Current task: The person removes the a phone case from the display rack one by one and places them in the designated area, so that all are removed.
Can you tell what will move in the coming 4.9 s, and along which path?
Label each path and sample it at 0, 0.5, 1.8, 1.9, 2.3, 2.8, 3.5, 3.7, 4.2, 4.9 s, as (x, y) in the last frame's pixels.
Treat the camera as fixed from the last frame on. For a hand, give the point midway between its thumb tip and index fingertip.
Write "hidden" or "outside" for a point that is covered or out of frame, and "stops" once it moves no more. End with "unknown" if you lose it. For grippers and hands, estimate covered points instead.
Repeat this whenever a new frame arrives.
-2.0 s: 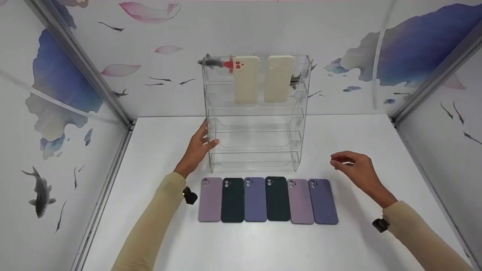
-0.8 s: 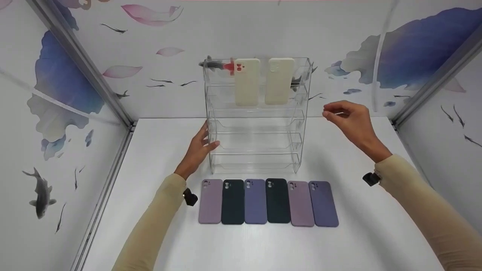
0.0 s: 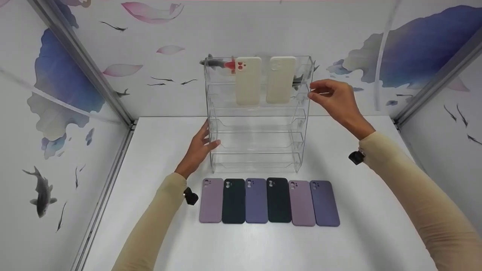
cream phone case: (281, 80) (281, 80) (281, 80) (280, 80) (281, 82) (287, 77) (299, 95) (302, 101) (308, 113) (317, 125)
right hand: (312, 92) (310, 85) (295, 66) (294, 66) (296, 69) (303, 66) (316, 83) (319, 89) (325, 101) (335, 114)

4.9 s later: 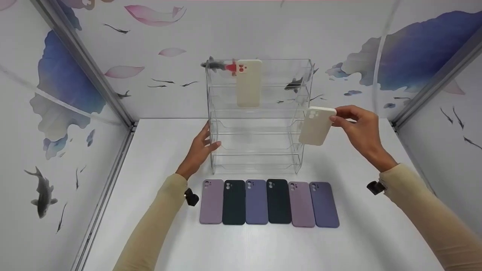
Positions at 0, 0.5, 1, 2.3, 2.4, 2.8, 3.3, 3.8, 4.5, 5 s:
cream phone case: (316, 126) (324, 138) (330, 153) (347, 181) (348, 183) (348, 191) (346, 197) (347, 202) stops
right hand: (335, 116) (342, 129) (346, 143) (361, 165) (361, 167) (359, 173) (355, 179) (353, 185) (353, 187) (349, 186)

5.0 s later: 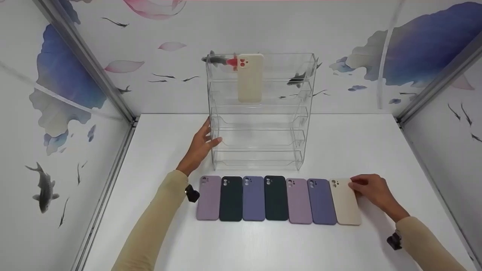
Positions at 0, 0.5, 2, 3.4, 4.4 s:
right hand: (351, 183) (355, 167) (335, 115) (286, 92) (265, 75)

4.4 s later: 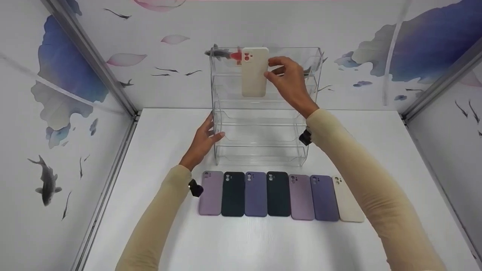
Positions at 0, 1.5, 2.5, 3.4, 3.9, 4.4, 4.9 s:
cream phone case: (255, 72) (283, 74) (307, 118) (329, 143) (336, 148) (334, 153) (331, 155)
right hand: (269, 69) (300, 68) (323, 110) (344, 135) (349, 139) (347, 142) (341, 143)

